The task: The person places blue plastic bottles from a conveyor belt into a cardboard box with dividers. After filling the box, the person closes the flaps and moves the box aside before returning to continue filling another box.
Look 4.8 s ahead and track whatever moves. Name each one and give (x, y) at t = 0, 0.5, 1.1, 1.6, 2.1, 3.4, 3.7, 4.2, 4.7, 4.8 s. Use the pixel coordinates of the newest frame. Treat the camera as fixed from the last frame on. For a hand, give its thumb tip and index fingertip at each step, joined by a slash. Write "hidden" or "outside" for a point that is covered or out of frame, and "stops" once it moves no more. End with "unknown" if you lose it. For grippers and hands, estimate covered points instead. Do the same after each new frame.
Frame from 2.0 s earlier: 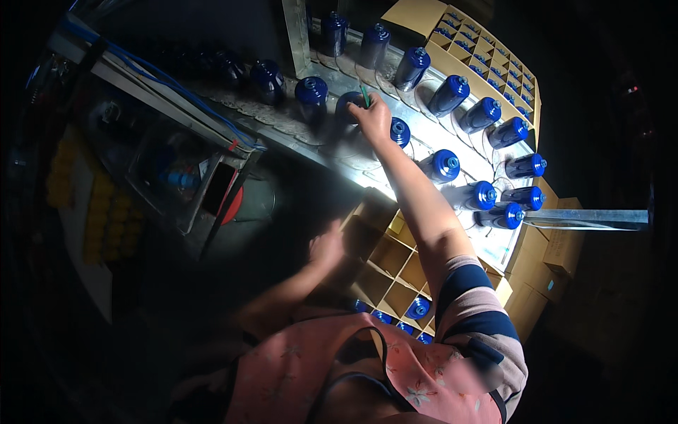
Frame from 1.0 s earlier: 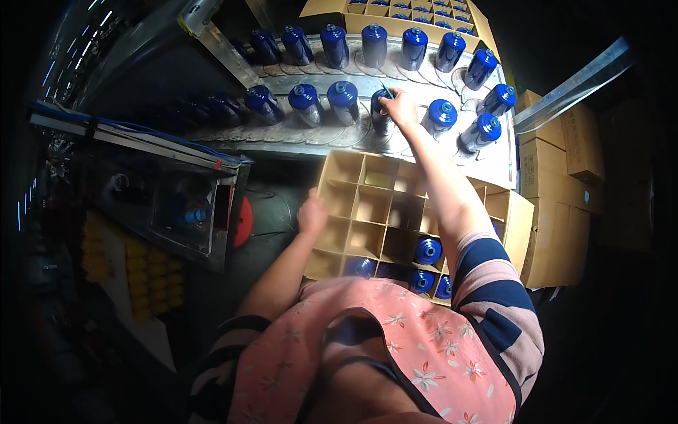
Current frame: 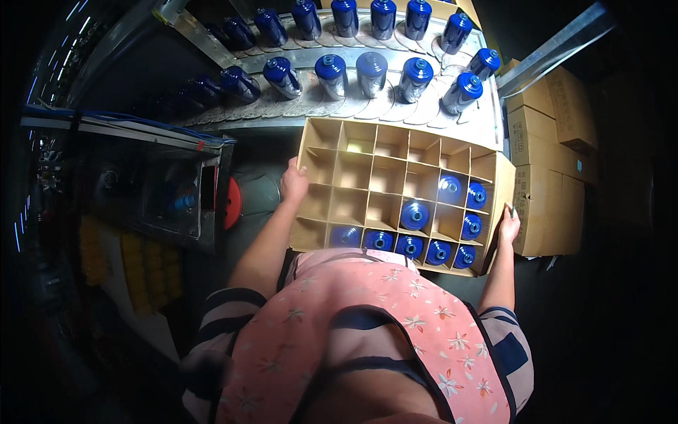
cardboard box with dividers: (400, 196) (397, 196) (400, 211) (384, 191) (386, 166) (398, 187) (398, 192) (405, 204) stops
blue plastic bottle: (449, 190) (449, 190) (449, 190) (449, 190) (441, 163) (347, 113) (268, 105) (266, 63) (443, 84) (443, 84)
left hand: (304, 168)/(298, 158) (232, 115)/(227, 110) (239, 80)/(233, 72) (357, 104)/(363, 93) (428, 170)/(437, 159) (278, 130)/(288, 113) (218, 110)/(216, 100) (259, 76)/(249, 70) (249, 72)/(239, 66) (250, 74)/(242, 68)
right hand: (507, 206)/(506, 203) (499, 218)/(496, 214) (504, 230)/(504, 226) (490, 214)/(489, 211) (480, 188)/(479, 185) (499, 200)/(495, 198) (504, 208)/(500, 207) (507, 224)/(506, 220) stops

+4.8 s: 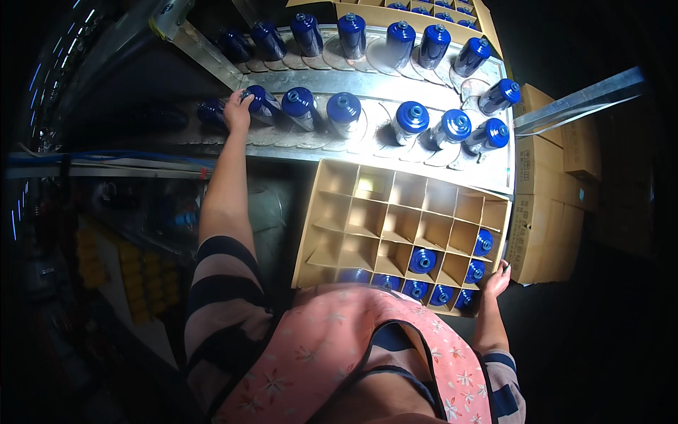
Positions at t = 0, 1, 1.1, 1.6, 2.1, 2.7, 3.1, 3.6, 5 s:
cardboard box with dividers: (403, 233) (428, 232) (422, 233) (406, 240) (404, 241) (407, 240) (404, 233) (408, 238) (410, 241)
blue plastic bottle: (423, 260) (423, 260) (430, 261) (430, 275) (258, 149) (317, 108) (380, 114) (430, 139) (430, 139)
left hand: (252, 96)/(244, 89) (415, 252)/(428, 244) (410, 253)/(422, 245) (407, 241)/(412, 228) (246, 124)/(238, 115) (310, 96)/(304, 81) (356, 102)/(354, 86) (353, 175)/(359, 167) (345, 258)/(350, 250)
right hand: (502, 264)/(501, 261) (493, 238)/(491, 236) (491, 238)/(490, 236) (496, 237)/(493, 235) (503, 255)/(500, 253) (501, 263)/(499, 262) (492, 257)/(491, 254) (491, 249)/(489, 248) (502, 245)/(500, 244)

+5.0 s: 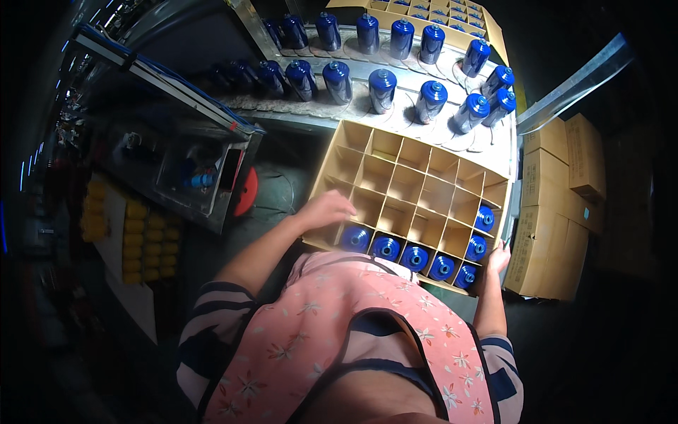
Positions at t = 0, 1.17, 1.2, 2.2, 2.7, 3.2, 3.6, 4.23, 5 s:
blue plastic bottle: (355, 238) (355, 238) (355, 238) (355, 238) (355, 238) (358, 242) (354, 237) (285, 83) (492, 115)
blue plastic bottle: (484, 218) (484, 218) (484, 218) (484, 218) (484, 218) (485, 211) (491, 213) (487, 230) (348, 57)
left hand: (348, 221)/(354, 215) (382, 92)/(383, 81) (385, 94)/(386, 83) (360, 86)/(357, 72) (368, 230)/(376, 227) (348, 251)/(360, 239) (333, 227)/(337, 215) (298, 78)/(294, 70) (259, 176)/(261, 170)
right hand: (502, 240)/(500, 240) (492, 247)/(491, 247) (493, 247)/(491, 246) (498, 250)/(495, 251) (498, 244)/(496, 243) (478, 215)/(487, 204) (487, 217)/(494, 208) (508, 240)/(513, 238) (381, 89)/(383, 84)

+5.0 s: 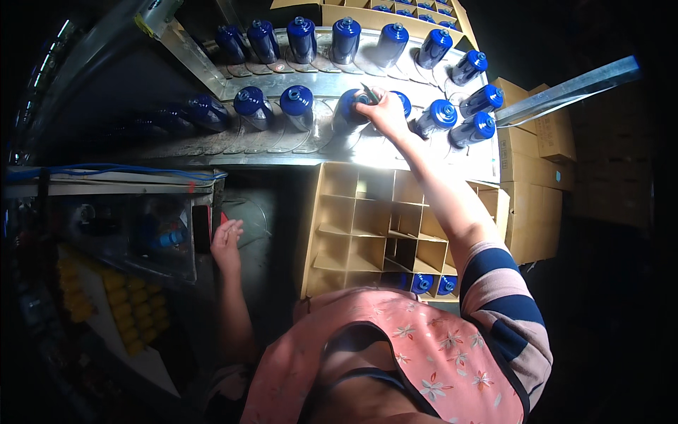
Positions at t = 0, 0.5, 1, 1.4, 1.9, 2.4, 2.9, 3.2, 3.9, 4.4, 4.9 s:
blue plastic bottle: (351, 110) (526, 154) (526, 154) (526, 154) (526, 154) hidden hidden hidden hidden hidden hidden
blue plastic bottle: (394, 282) (394, 282) (394, 282) (388, 278) (367, 274) (291, 222) (327, 233) (327, 230) (342, 238) (279, 213) (284, 221)
blue plastic bottle: (473, 256) (473, 256) (473, 256) (475, 248) (476, 255) (477, 250) (482, 253) (488, 259) (491, 269) stops
left hand: (234, 226)/(234, 219) (299, 228)/(301, 221) (371, 281)/(385, 275) (376, 277)/(386, 266) (328, 250)/(329, 232) (254, 216)/(266, 196) (282, 219)/(296, 200) (281, 225)/(293, 209) (280, 215)/(304, 206) (240, 217)/(250, 203) (243, 219)/(256, 212)
right hand: (358, 107)/(358, 98) (443, 136)/(441, 129) (480, 230)/(481, 223) (466, 242)/(467, 233) (471, 249)/(474, 239) (473, 250)/(476, 237) (479, 249)/(483, 238) (482, 251)/(486, 239) (484, 257)/(489, 246) stops

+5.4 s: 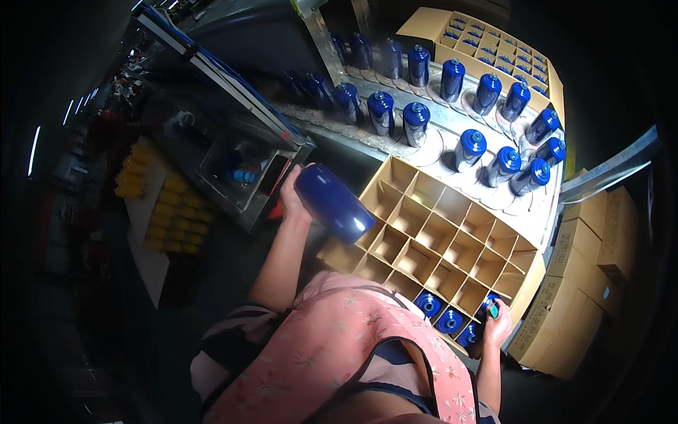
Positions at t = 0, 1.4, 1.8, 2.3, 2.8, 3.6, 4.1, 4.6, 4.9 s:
blue plastic bottle: (334, 202) (311, 95) (301, 84) (311, 82) (474, 117) stops
blue plastic bottle: (489, 306) (491, 311) (488, 327) (498, 335) (488, 322) (517, 257) (411, 125) (425, 131) (469, 147)
left hand: (295, 164)/(311, 163) (283, 82)/(278, 79) (287, 77)/(280, 79) (306, 87)/(298, 87) (363, 181)/(360, 174) (368, 187)/(365, 178) (373, 196)/(369, 186) (369, 197)/(365, 186) (366, 190)/(363, 180)
right hand: (491, 310)/(499, 301) (493, 314)/(502, 304) (490, 326)/(500, 317) (494, 337)/(503, 327) (488, 324)/(497, 316) (527, 267)/(536, 258) (412, 122)/(420, 115) (442, 123)/(456, 114) (470, 142)/(479, 137)

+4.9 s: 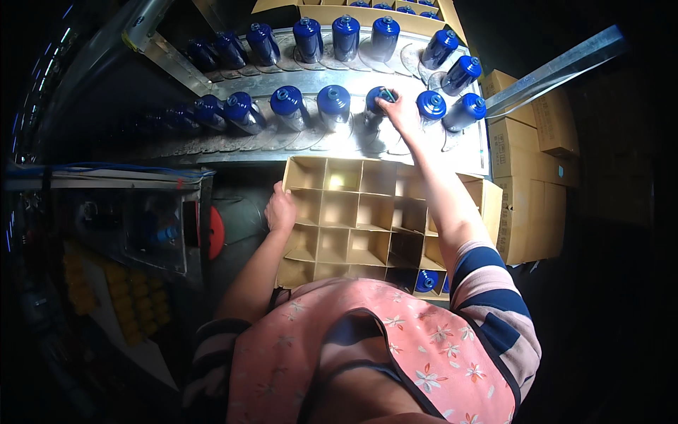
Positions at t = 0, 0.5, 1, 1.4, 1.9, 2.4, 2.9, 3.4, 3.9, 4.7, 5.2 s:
blue plastic bottle: (378, 107) (413, 124) hidden hidden hidden hidden hidden hidden hidden hidden hidden
blue plastic bottle: (394, 287) (394, 287) (394, 287) (390, 277) (373, 285) (200, 81) (293, 70) (302, 71) (302, 71) (301, 74) (291, 65)
left hand: (288, 194)/(281, 184) (289, 194)/(283, 188) (323, 208)/(330, 198) (377, 273)/(393, 266) (355, 253)/(369, 238) (187, 75)/(180, 62) (296, 55)/(294, 46) (262, 68)/(258, 56) (288, 104)/(288, 91) (306, 68)/(300, 48) (288, 51)/(285, 38)
right hand: (377, 103)/(386, 92) (441, 141)/(441, 135) (458, 256)/(457, 250) (440, 273)/(448, 260) (447, 283)/(454, 272) (452, 282)/(463, 274) (445, 291)/(454, 285) (448, 298)/(457, 290) (450, 294)/(459, 287) (445, 293)/(454, 286) (445, 292)/(454, 285)

